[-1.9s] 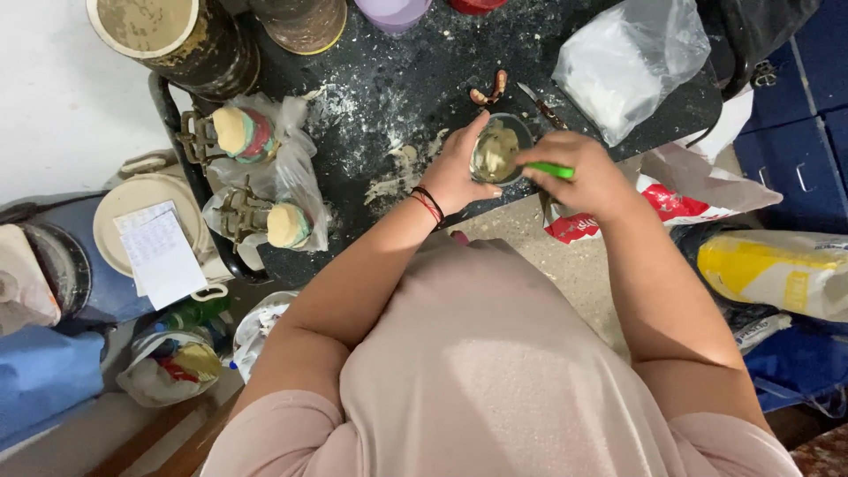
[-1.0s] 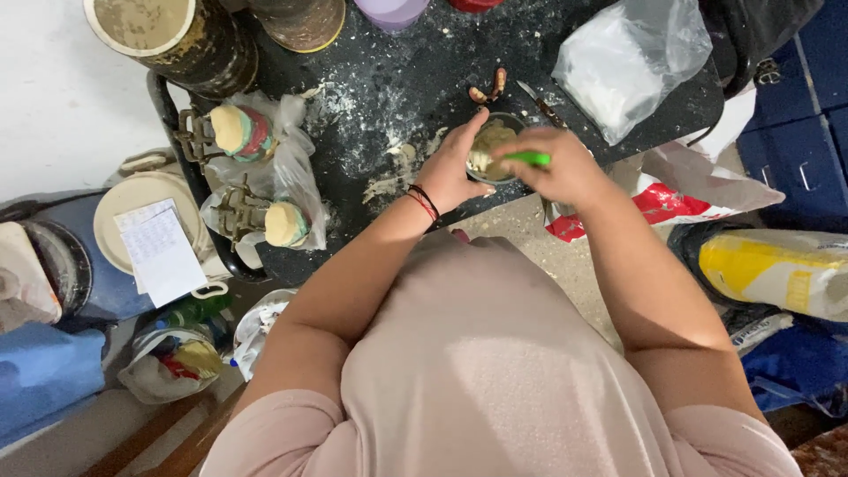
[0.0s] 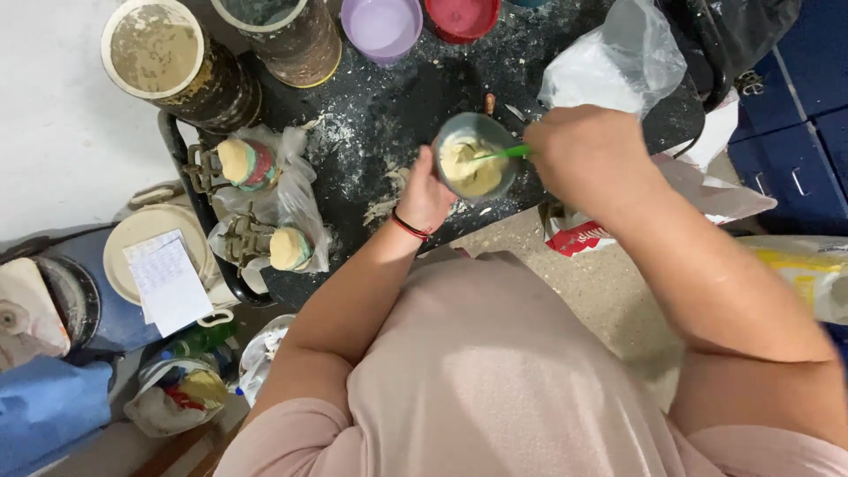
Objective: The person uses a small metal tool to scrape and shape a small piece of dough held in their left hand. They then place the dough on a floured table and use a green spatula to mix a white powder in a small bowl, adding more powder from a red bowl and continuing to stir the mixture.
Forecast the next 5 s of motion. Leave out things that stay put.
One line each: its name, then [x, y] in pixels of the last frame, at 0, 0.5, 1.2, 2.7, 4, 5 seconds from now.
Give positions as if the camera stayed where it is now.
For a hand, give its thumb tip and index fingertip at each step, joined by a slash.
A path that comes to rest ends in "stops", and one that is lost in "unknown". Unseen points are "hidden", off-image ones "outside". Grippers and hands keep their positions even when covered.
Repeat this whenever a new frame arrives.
small clear mixing bowl of yellow paste: [474, 156] [482, 178] [473, 155] [480, 156] [479, 165] [460, 153]
green plastic spatula: [514, 151] [503, 142] [506, 141] [512, 139] [516, 169] [564, 178]
left hand: [428, 139]/[458, 119] [465, 152]/[496, 144] [441, 128]/[466, 117] [449, 123]/[475, 120] [447, 132]/[474, 131] [427, 120]/[456, 122]
right hand: [546, 139]/[541, 147] [551, 128]/[527, 127] [526, 139]/[539, 152] [545, 140]/[542, 153] [545, 172]/[523, 164] [576, 181]/[573, 187]

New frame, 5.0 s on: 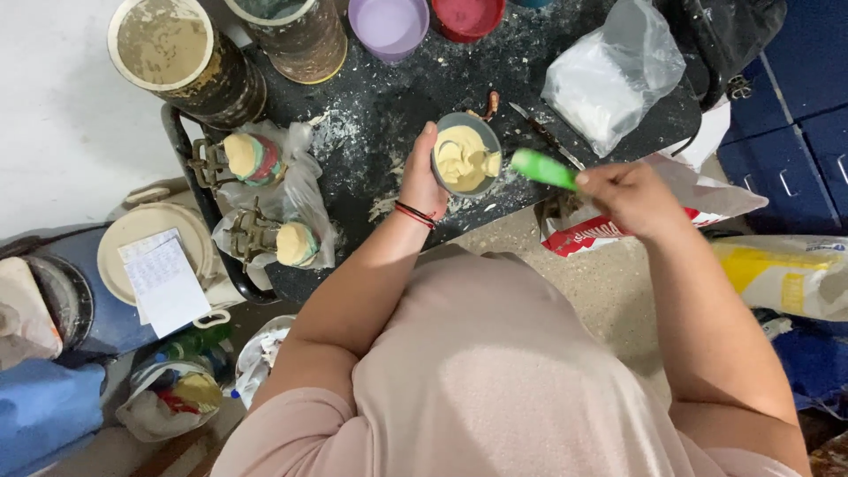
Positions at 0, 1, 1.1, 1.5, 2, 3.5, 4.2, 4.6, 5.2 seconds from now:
small clear mixing bowl of yellow paste: [465, 154] [489, 147] [485, 141] [491, 152] [484, 144] [493, 155] [495, 159] [488, 154] [482, 165]
green plastic spatula: [567, 178] [539, 143] [521, 167] [508, 162] [505, 171] [522, 139] [532, 160] [560, 175] [572, 206]
left hand: [434, 121]/[460, 123] [476, 135]/[470, 113] [471, 132]/[464, 102] [458, 127]/[477, 109] [451, 120]/[473, 103] [464, 130]/[481, 121] [466, 132]/[486, 127] [450, 121]/[478, 122] [458, 134]/[473, 125]
right hand: [579, 181]/[575, 187] [577, 156]/[582, 159] [540, 178]/[547, 184] [535, 169]/[533, 180] [539, 173]/[535, 185] [551, 142]/[548, 156] [567, 166]/[549, 156] [585, 184]/[564, 172] [579, 207]/[584, 223]

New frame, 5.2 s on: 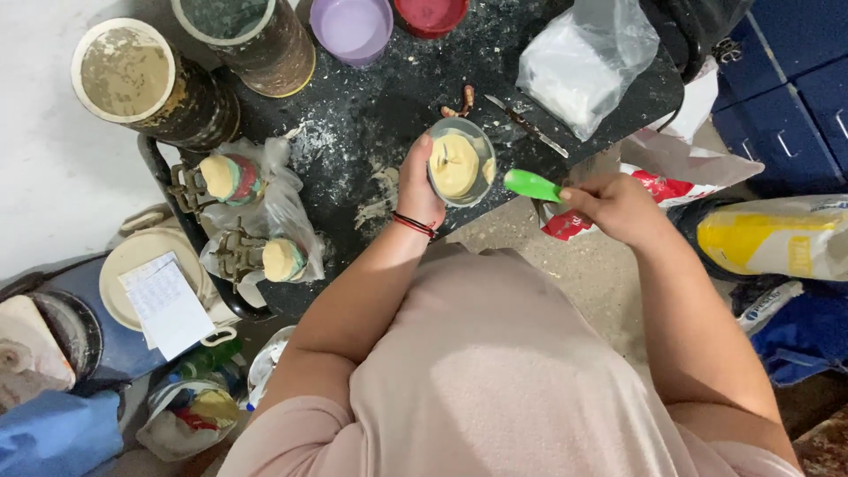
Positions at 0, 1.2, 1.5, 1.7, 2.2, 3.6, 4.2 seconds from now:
small clear mixing bowl of yellow paste: [458, 162] [487, 167] stops
green plastic spatula: [556, 193] [572, 165] [567, 154] [566, 142] [576, 161] [526, 188] [559, 191]
small curved pink wax piece: [460, 106] [468, 88] [463, 105] [464, 120] [457, 144] [441, 167] [458, 157]
left hand: [431, 132]/[448, 121] [460, 114]/[460, 102] [459, 130]/[459, 119] [469, 154]/[467, 136] [462, 184]/[462, 162] [450, 191]/[446, 176] [469, 185]/[465, 171]
right hand: [563, 194]/[570, 209] [575, 177]/[559, 185] [572, 174]/[579, 161] [579, 166]/[596, 156] [598, 166]/[609, 156] [556, 179]/[545, 176] [583, 212]/[594, 188]

